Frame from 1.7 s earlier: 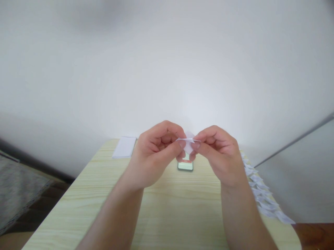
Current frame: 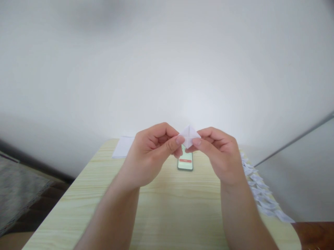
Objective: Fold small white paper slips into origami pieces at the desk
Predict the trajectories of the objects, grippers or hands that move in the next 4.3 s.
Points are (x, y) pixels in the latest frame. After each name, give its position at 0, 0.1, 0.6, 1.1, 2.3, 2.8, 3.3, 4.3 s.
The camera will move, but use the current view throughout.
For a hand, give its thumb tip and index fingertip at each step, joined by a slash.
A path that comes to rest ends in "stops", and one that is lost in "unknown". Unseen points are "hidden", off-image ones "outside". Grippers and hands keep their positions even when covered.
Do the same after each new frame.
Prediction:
folded white origami piece: (189, 136) (190, 136) (196, 140) (191, 140) (188, 138) (186, 137) (190, 138) (192, 146)
left hand: (184, 139)/(181, 147) (186, 141)/(182, 147) (188, 147)/(186, 147) (180, 143)/(185, 138) (187, 143)/(177, 144) (184, 142)/(170, 141) (182, 141)/(179, 140) (185, 145)/(185, 148)
right hand: (194, 142)/(193, 138) (195, 141)/(195, 143) (188, 145)/(189, 145) (192, 147)/(192, 140) (194, 140)/(204, 141) (195, 142)/(199, 140) (190, 142)/(191, 132) (187, 149)/(187, 154)

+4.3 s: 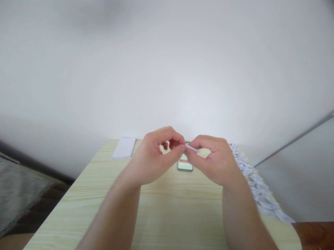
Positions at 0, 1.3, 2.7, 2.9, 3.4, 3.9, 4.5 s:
folded white origami piece: (191, 147) (187, 142) (187, 145) stops
left hand: (184, 146)/(184, 150) (184, 143)/(183, 142) (181, 147)/(187, 152) (181, 148)/(187, 153) (181, 147)/(185, 149) (181, 145)/(183, 148) (180, 142)/(182, 142)
right hand: (186, 150)/(186, 155) (193, 141)/(188, 137) (190, 150)/(190, 151) (190, 149)/(188, 149) (187, 147)/(185, 148) (189, 145)/(188, 146) (190, 141)/(191, 140)

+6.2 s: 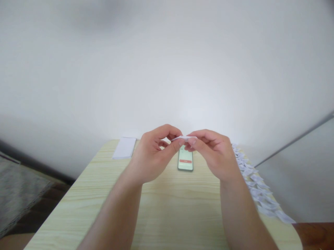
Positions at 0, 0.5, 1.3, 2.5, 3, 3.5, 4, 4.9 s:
folded white origami piece: (185, 139) (185, 142) (186, 144) (217, 175) (251, 196) (258, 205) (255, 206) (249, 209)
left hand: (185, 142)/(183, 141) (186, 143)/(185, 145) (186, 141)/(188, 145) (214, 168)/(208, 168) (194, 177)/(186, 178) (150, 167)/(146, 170) (124, 160)/(123, 151) (125, 155)/(125, 153)
right hand: (190, 141)/(187, 138) (188, 144)/(186, 144) (190, 141)/(189, 145) (217, 173)/(215, 169) (256, 198)/(253, 197) (262, 203)/(263, 207) (221, 189)/(221, 189) (155, 192)/(155, 195)

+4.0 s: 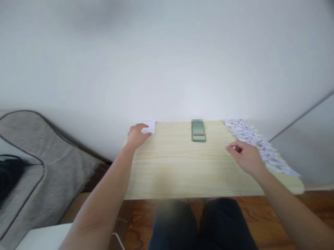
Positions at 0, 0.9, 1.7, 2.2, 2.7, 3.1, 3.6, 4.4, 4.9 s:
folded white origami piece: (259, 157) (252, 155) (252, 155) (252, 155) (252, 155) (252, 155) (252, 155) hidden hidden
white paper slip: hidden hidden (165, 138) (171, 142) (173, 143) (176, 143) (185, 141) (190, 103) (203, 92)
white paper slip: hidden hidden (164, 138) (168, 145) (170, 147) (162, 136) (151, 124) (147, 122) (147, 122)
left hand: (150, 133)/(148, 127) (149, 131)/(149, 131) (161, 134)/(163, 141) (169, 143)/(170, 146) (171, 145)/(173, 146) (154, 137)/(154, 139) (151, 127)/(150, 128) (184, 96)/(182, 100) (199, 96)/(198, 97)
right hand: (229, 147)/(230, 148) (177, 152)/(177, 154) (163, 129)/(167, 138) (170, 138)/(172, 145) (170, 139)/(176, 146) (179, 139)/(185, 144) (190, 137)/(195, 139) (201, 96)/(199, 96) (218, 93)/(216, 95)

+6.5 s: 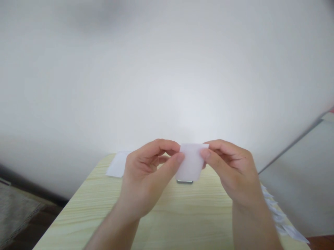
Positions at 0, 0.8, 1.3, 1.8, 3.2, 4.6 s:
left hand: (183, 156)/(180, 153) (184, 157)/(181, 153) (184, 154)/(183, 153) (178, 149)/(176, 150) (179, 155)/(178, 155) (173, 153)/(174, 153)
right hand: (202, 152)/(199, 155) (201, 155)/(198, 156) (199, 156)/(197, 158) (191, 153)/(191, 163) (192, 154)/(194, 162) (192, 156)/(187, 156)

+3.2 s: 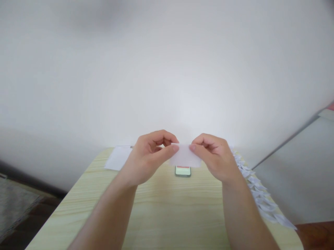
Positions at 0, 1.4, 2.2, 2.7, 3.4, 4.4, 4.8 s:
white paper slip: (184, 155) (185, 152) (187, 141) (189, 149) (189, 152) (188, 156) (188, 156)
left hand: (179, 147)/(178, 147) (172, 145)/(174, 144) (184, 146)/(185, 147) (183, 151)/(186, 158) (182, 149)/(183, 160) (181, 148)/(181, 162) (182, 147)/(180, 160)
right hand: (191, 146)/(193, 154) (191, 148)/(186, 148) (197, 141)/(190, 141) (190, 144)/(188, 138) (190, 143)/(190, 146) (191, 146)/(191, 148) (193, 144)/(193, 149)

